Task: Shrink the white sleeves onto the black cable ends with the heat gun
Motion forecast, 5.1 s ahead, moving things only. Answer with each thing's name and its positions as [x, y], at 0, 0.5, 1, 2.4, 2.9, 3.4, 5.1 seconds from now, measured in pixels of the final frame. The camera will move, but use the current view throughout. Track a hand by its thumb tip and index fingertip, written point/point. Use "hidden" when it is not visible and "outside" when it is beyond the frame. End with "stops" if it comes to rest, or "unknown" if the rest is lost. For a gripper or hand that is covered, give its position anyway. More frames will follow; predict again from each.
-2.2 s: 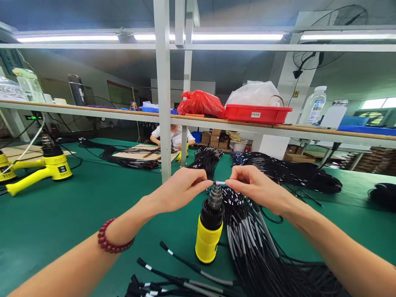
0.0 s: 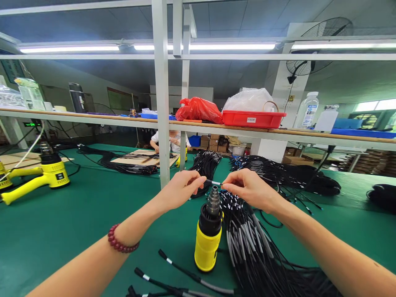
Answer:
black cable with white sleeve: [216, 183] [215, 185] [216, 184] [216, 184] [215, 184] [214, 185] [262, 230]
right hand: [224, 186]/[223, 193] [223, 188]/[223, 194] [224, 188]/[224, 192] [224, 188]/[227, 193] [224, 188]/[226, 190] [222, 188]/[226, 195] [267, 235]/[264, 232]

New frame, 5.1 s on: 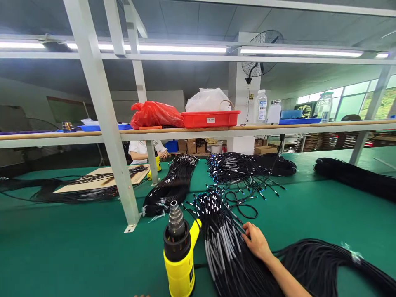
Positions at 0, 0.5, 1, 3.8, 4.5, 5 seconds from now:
black cable with white sleeve: hidden hidden outside hidden [108, 241] [122, 222]
right hand: [246, 233]/[243, 231] [246, 234]/[242, 231] [245, 234]/[244, 232] [223, 218]/[220, 211] [175, 210]/[186, 220] [177, 203]/[185, 211]

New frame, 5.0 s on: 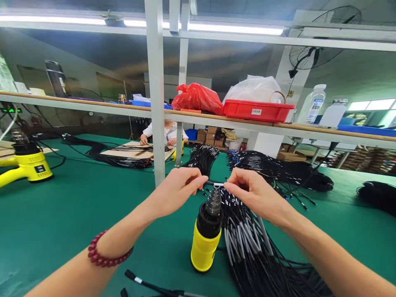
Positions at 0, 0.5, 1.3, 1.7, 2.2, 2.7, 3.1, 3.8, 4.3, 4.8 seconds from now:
left hand: [208, 176]/[196, 192] [208, 179]/[200, 190] [208, 178]/[200, 191] [209, 177]/[198, 196] [209, 177]/[203, 187] [209, 180]/[205, 184] [207, 172]/[195, 192] [208, 176]/[198, 193] [209, 173]/[196, 193] [208, 176]/[200, 189]
right hand: [224, 184]/[232, 193] [224, 184]/[229, 192] [225, 185]/[226, 192] [227, 185]/[227, 196] [226, 186]/[227, 192] [226, 185]/[227, 195] [226, 181]/[228, 200] [228, 189]/[226, 196] [229, 189]/[227, 200] [227, 189]/[230, 197]

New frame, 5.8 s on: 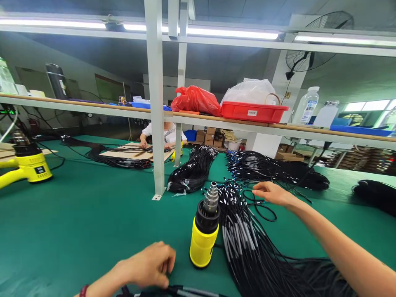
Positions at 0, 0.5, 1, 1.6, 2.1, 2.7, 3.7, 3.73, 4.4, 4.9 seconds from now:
black cable with white sleeve: [153, 253] [157, 247] [196, 197] [217, 182] [217, 181] [215, 180] stops
left hand: [161, 286]/[170, 273] [161, 258]/[162, 258] [206, 203]/[188, 205] [211, 182]/[203, 191] [207, 175]/[197, 190] [206, 176]/[198, 185] [205, 179]/[199, 186] [205, 179]/[199, 187] [206, 179]/[202, 185] [205, 173]/[196, 189]
right hand: [251, 192]/[252, 194] [252, 188]/[250, 189] [233, 186]/[225, 186] [225, 183]/[232, 191] [223, 181]/[230, 188] [221, 180]/[227, 186] [224, 182]/[222, 189] [224, 182]/[223, 190] [225, 182]/[224, 188] [224, 181]/[224, 192]

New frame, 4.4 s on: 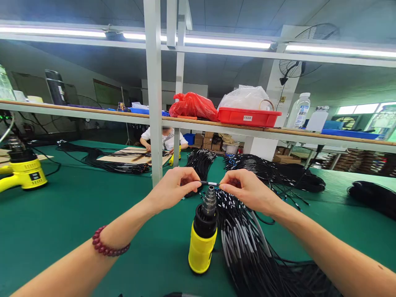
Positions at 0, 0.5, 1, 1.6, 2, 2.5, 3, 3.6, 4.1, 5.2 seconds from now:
left hand: [204, 183]/[200, 189] [203, 177]/[194, 193] [203, 180]/[195, 190] [203, 177]/[196, 189] [204, 181]/[196, 191] [203, 176]/[190, 196] [203, 179]/[194, 190] [205, 178]/[196, 191] [203, 173]/[193, 194] [205, 178]/[189, 203]
right hand: [222, 186]/[222, 192] [221, 185]/[222, 196] [220, 186]/[221, 195] [221, 187]/[220, 199] [220, 187]/[222, 196] [220, 187]/[221, 202] [220, 189]/[220, 201] [220, 187]/[221, 198] [220, 190]/[219, 204] [221, 189]/[228, 203]

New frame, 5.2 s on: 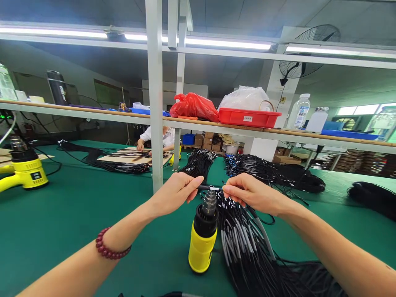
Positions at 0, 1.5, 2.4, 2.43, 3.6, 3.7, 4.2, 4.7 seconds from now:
black cable with white sleeve: hidden outside [158, 284] [158, 280] [210, 199] [212, 196] [211, 188] [214, 186]
left hand: [206, 178]/[189, 202] [183, 224]/[178, 227] [162, 290]/[165, 293] [162, 287]/[163, 291] [212, 194]/[206, 206] [210, 195]/[207, 204] [206, 191]/[187, 198] [205, 182]/[196, 198]
right hand: [221, 189]/[228, 203] [243, 200]/[259, 210] [244, 212]/[248, 217] [243, 210]/[247, 215] [222, 200]/[225, 216] [221, 192]/[230, 205] [217, 186]/[229, 194] [219, 185]/[229, 193]

